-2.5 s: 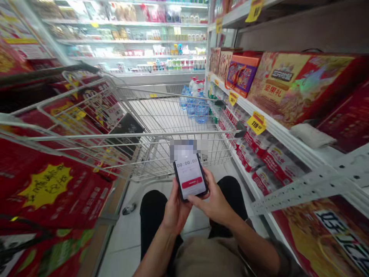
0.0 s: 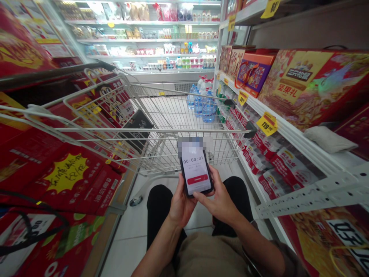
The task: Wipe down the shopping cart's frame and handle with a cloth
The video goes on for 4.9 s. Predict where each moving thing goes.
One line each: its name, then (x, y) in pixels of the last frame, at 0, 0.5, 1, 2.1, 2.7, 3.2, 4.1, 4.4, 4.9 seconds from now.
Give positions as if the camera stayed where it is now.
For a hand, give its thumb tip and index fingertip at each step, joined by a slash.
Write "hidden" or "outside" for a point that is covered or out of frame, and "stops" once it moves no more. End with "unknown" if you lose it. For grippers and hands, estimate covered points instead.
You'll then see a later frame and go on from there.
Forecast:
black smartphone: (195, 169) (195, 169) (195, 171) (204, 173) (203, 169) (204, 171) (325, 141) (322, 140) (330, 146)
white cloth: (329, 139) (329, 139) (329, 139) hidden hidden hidden (204, 165) (201, 164) (201, 167)
left hand: (182, 173)/(195, 165) (183, 174)/(196, 165) (182, 173)/(196, 166) (189, 174)/(205, 168) (191, 178)/(203, 167) (191, 177)/(205, 169) (196, 175)/(186, 164) (192, 173)/(183, 164) (192, 175)/(182, 162)
right hand: (193, 194)/(204, 165) (193, 194)/(203, 165) (210, 177)/(214, 158) (218, 180)/(213, 181) (194, 196)/(211, 170) (200, 192)/(215, 164) (304, 149)/(337, 149) (312, 148)/(339, 148) (220, 166)/(207, 163)

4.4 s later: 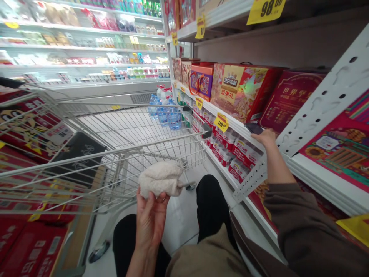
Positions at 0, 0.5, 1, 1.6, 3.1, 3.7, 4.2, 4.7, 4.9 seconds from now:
white cloth: (161, 178) (164, 181) (160, 191) (164, 193) (147, 193) (148, 200) (195, 126) (189, 132) (188, 130)
wire shopping cart: (115, 145) (115, 145) (115, 145) (115, 145) (115, 145) (115, 145) (107, 149) (111, 147) (111, 146)
left hand: (155, 191)/(145, 185) (155, 193)/(144, 182) (137, 193)/(157, 178) (142, 193)/(156, 184) (140, 196)/(138, 182) (151, 194)/(143, 187) (137, 149)/(139, 146) (144, 144)/(141, 151) (145, 143)/(141, 150)
right hand: (252, 135)/(266, 131) (181, 174)/(172, 174) (171, 197)/(172, 198) (175, 190)/(182, 192) (154, 203)/(148, 198) (159, 211)/(148, 194) (193, 136)/(194, 118) (186, 140)/(183, 126) (186, 141)/(184, 126)

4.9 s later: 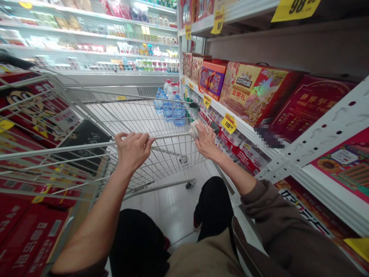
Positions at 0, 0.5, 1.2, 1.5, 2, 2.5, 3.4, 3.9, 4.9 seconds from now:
white cloth: (196, 129) (202, 128) (191, 121) (210, 120) (212, 122) (212, 123) (189, 124) (178, 124) (164, 124)
wire shopping cart: (118, 137) (121, 136) (126, 128) (128, 126) (128, 127) (124, 130) stops
left hand: (154, 139)/(149, 145) (155, 137)/(149, 143) (164, 127)/(159, 133) (164, 126)/(159, 132) (162, 127)/(158, 133) (161, 128)/(157, 134) (160, 130)/(158, 129) (143, 130)/(143, 133) (105, 145)/(113, 131)
right hand: (194, 140)/(194, 125) (202, 136)/(199, 123) (195, 135)/(189, 115) (211, 132)/(207, 116) (212, 134)/(209, 117) (213, 135)/(209, 119) (193, 138)/(186, 120) (184, 137)/(176, 117) (170, 138)/(159, 121)

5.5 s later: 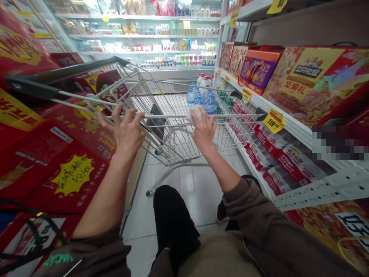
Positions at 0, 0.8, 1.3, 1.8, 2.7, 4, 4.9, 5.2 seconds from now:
white cloth: (196, 115) (186, 116) (200, 117) (163, 130) (156, 130) (174, 130) (180, 131) (180, 132)
left hand: (142, 129)/(149, 116) (139, 123)/(148, 119) (141, 125)/(150, 118) (139, 125)/(149, 120) (139, 123)/(149, 121) (167, 107)/(174, 117) (162, 103)/(173, 117) (160, 104)/(169, 121)
right hand: (199, 128)/(192, 111) (184, 129)/(179, 109) (197, 132)/(192, 112) (165, 143)/(153, 134) (158, 138)/(149, 135) (168, 136)/(160, 129) (183, 136)/(173, 130) (185, 138)/(175, 133)

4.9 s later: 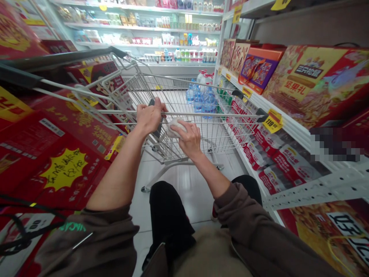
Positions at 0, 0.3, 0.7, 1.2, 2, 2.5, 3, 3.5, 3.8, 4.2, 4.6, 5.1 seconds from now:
white cloth: (177, 127) (177, 128) (182, 129) (186, 122) (195, 124) (201, 123) (206, 129) (213, 132) (221, 124) (228, 124) (231, 123) (238, 127)
wire shopping cart: (170, 117) (170, 118) (169, 117) (171, 116) (172, 117) (172, 116) (174, 115) (175, 114) (178, 114) (181, 112) (183, 111) (186, 112)
left hand: (158, 97)/(170, 113) (155, 97)/(166, 117) (168, 100)/(178, 114) (171, 100)/(179, 111) (184, 103)/(186, 114) (186, 102)/(194, 114) (204, 100)/(205, 114) (214, 101)/(212, 116) (221, 102)/(217, 114) (229, 102)/(222, 115) (234, 102)/(225, 116) (241, 103)/(233, 116)
right hand: (180, 132)/(170, 126) (182, 134)/(171, 129) (182, 132)/(173, 127) (189, 132)/(180, 124) (198, 132)/(189, 125) (205, 132)/(196, 124) (210, 135)/(203, 126) (217, 135)/(211, 125) (223, 134)/(218, 122) (230, 133)/(226, 122) (234, 132)/(230, 121) (240, 132)/(235, 123)

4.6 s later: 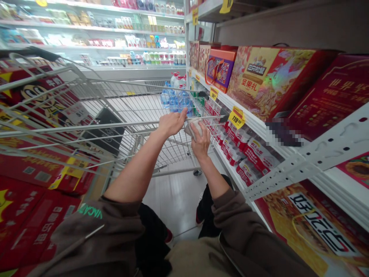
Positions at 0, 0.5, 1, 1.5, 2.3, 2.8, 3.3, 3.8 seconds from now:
white cloth: (194, 128) (201, 131) (212, 127) (217, 123) (223, 128) (211, 130) (214, 129) (215, 128)
wire shopping cart: (130, 122) (134, 122) (138, 122) (140, 121) (141, 122) (145, 121) (144, 122) (142, 122)
left hand: (187, 107)/(186, 121) (195, 107)/(194, 120) (200, 110)/(198, 119) (199, 113)/(199, 119) (197, 116)/(197, 120) (172, 118)/(166, 127) (173, 118)/(170, 127) (156, 127)/(153, 119)
right hand: (197, 136)/(191, 126) (204, 135)/(198, 126) (213, 135)/(208, 125) (219, 134)/(216, 122) (225, 137)/(225, 125) (210, 137)/(214, 125) stops

